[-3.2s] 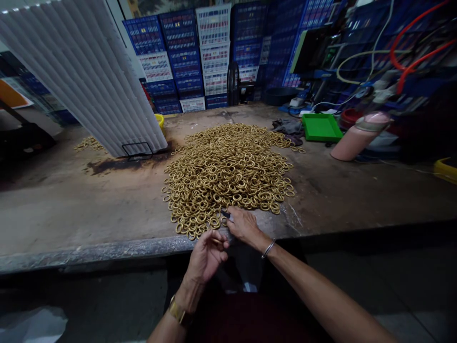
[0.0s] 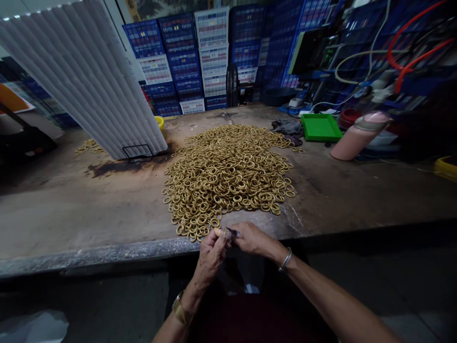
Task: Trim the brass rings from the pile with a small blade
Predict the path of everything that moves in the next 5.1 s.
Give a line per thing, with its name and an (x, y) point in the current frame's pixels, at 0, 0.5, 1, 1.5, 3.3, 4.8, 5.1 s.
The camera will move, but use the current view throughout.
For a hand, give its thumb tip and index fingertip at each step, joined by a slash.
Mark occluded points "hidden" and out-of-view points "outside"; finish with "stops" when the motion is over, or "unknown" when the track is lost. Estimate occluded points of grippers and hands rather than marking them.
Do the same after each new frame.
small dark blade: hidden (226, 219) (222, 216) (238, 215) (249, 218) (232, 224) (241, 207)
bunch of brass rings: hidden (200, 251) (203, 248) hidden hidden hidden (226, 252)
brass ring: hidden hidden hidden (227, 225) (235, 225) (228, 232) (232, 235)
left hand: (225, 235)/(227, 244) (201, 231)/(203, 236) (202, 231)/(205, 237) (227, 229)/(229, 219) (232, 223)/(231, 229) (228, 230)/(228, 236) (231, 232)/(229, 238)

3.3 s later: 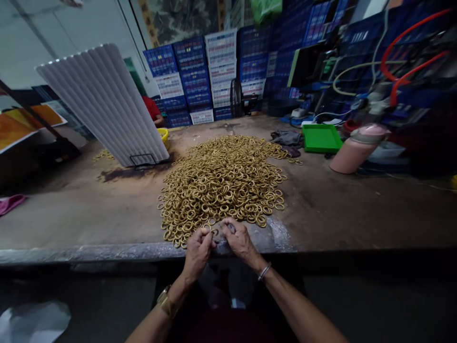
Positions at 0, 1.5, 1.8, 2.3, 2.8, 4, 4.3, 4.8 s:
small dark blade: (231, 228) (217, 233) (227, 216) (226, 214) (224, 231) (228, 230) (227, 232) (221, 239)
brass ring: (216, 233) (206, 240) (209, 243) hidden hidden hidden hidden hidden
left hand: (212, 232)/(212, 238) (205, 238)/(206, 244) (207, 240)/(206, 246) (202, 236)/(204, 245) (210, 226)/(212, 226) (213, 233)/(213, 241) stops
right hand: (222, 225)/(220, 228) (222, 239)/(217, 237) (228, 220)/(226, 211) (225, 215)/(224, 212) (218, 229)/(214, 230) (218, 228)/(217, 233) (217, 231)/(215, 234) (223, 241)/(220, 244)

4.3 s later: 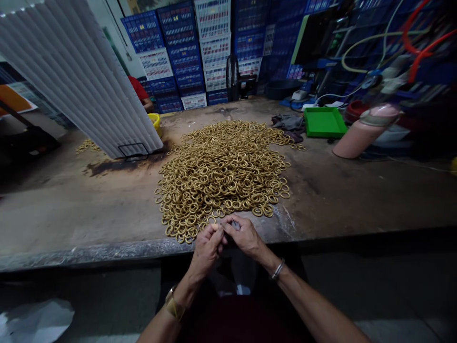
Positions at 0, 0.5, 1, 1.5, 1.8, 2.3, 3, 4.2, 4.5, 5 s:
small dark blade: (235, 225) (228, 232) (227, 215) (225, 209) (242, 211) (240, 215) (239, 217) (240, 222) (226, 230) (232, 212)
brass ring: hidden hidden hidden hidden (233, 215) (224, 223) (224, 226) (224, 224) (219, 229) (220, 231)
left hand: (222, 228)/(224, 239) (222, 226)/(222, 236) (219, 235)/(221, 242) (211, 232)/(216, 233) (213, 224)/(216, 230) (220, 220)/(221, 228) (221, 223)/(221, 224) (220, 225)/(222, 231) (219, 225)/(219, 230) (218, 231)/(219, 235)
right hand: (223, 225)/(222, 227) (229, 234)/(227, 237) (230, 221)/(228, 219) (226, 213)/(226, 210) (232, 209)/(232, 215) (227, 219)/(228, 225) (227, 222)/(224, 221) (231, 220)/(229, 224) (230, 233)/(225, 233) (235, 218)/(233, 214)

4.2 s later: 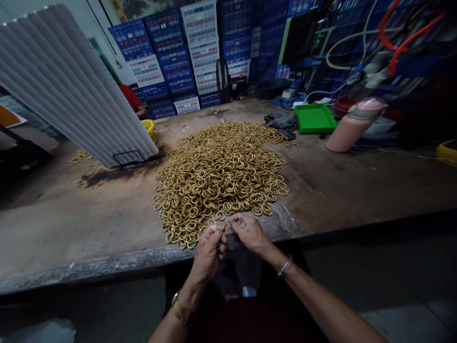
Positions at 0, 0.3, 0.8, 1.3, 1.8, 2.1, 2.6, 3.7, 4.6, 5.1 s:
small dark blade: (241, 223) (227, 232) (232, 214) (230, 205) (231, 207) (236, 217) (234, 221) (227, 235) (229, 235) (222, 210)
bunch of brass rings: hidden (217, 247) (216, 255) (214, 250) (213, 246) (213, 242) hidden hidden hidden (208, 255)
brass ring: hidden hidden hidden hidden hidden (222, 218) (222, 230) (220, 234) (222, 236) hidden
left hand: (221, 229)/(223, 234) (219, 228)/(221, 234) (219, 235)/(221, 239) (216, 234)/(216, 236) (214, 229)/(216, 234) (214, 222)/(217, 226) (221, 230)/(223, 232) (219, 231)/(221, 236) (220, 238)/(220, 246) (210, 236)/(213, 241)
right hand: (231, 222)/(230, 226) (232, 235)/(227, 235) (236, 219)/(233, 216) (231, 209)/(228, 203) (232, 209)/(228, 205) (229, 216)/(224, 215) (224, 223)/(227, 232) (230, 239)/(228, 242) (230, 239)/(228, 244) (222, 215)/(223, 206)

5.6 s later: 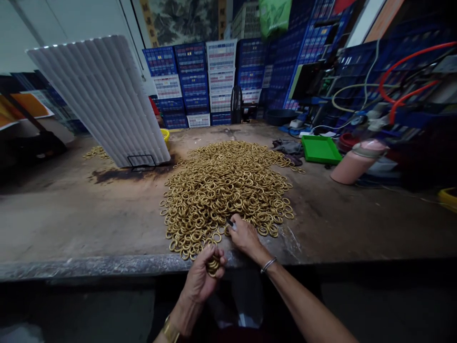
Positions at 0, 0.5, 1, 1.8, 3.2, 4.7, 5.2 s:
small dark blade: (231, 223) (240, 236) (236, 233) (232, 248) (227, 230) (240, 236) (233, 251)
left hand: (214, 246)/(215, 253) (222, 239)/(225, 246) (228, 244)/(229, 250) (222, 242)/(222, 250) (212, 245)/(214, 249) (230, 247)/(231, 253) (227, 245)/(226, 251)
right hand: (230, 226)/(231, 222) (229, 237)/(232, 239) (226, 238)/(231, 242) (229, 250)/(229, 255) (230, 234)/(229, 229) (229, 238)/(230, 245) (234, 255)/(228, 257)

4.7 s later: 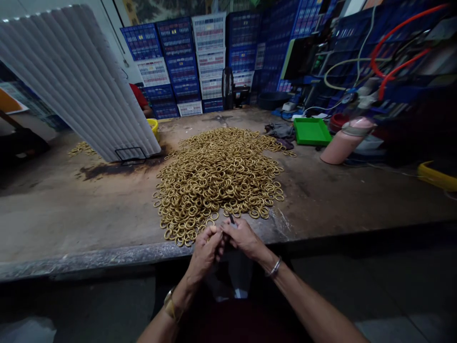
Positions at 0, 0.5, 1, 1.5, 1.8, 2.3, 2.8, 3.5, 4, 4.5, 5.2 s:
small dark blade: (232, 220) (226, 235) (221, 217) (216, 213) (222, 213) (232, 219) (228, 221) (232, 219) (226, 236) (224, 240) (224, 240)
bunch of brass rings: hidden hidden (215, 259) (210, 252) (205, 246) (209, 243) (212, 244) (216, 245) (214, 247) (214, 252) (211, 252)
brass ring: hidden hidden hidden hidden hidden (219, 226) (218, 229) (219, 231) (217, 234) (216, 238) (214, 239)
left hand: (222, 231)/(223, 237) (219, 230)/(219, 235) (218, 239)/(220, 247) (213, 237)/(216, 234) (207, 230)/(208, 233) (213, 224)/(214, 227) (217, 229)/(219, 231) (216, 231)/(218, 239) (214, 234)/(216, 239) (215, 237)/(216, 245) (212, 238)/(213, 246)
right hand: (221, 223)/(223, 229) (226, 239)/(221, 241) (222, 221)/(220, 216) (220, 217)/(220, 213) (222, 216)/(221, 214) (222, 220)/(220, 223) (219, 222)/(220, 231) (220, 223)/(223, 230) (221, 238)/(220, 245) (225, 245)/(222, 251) (221, 243)/(221, 249)

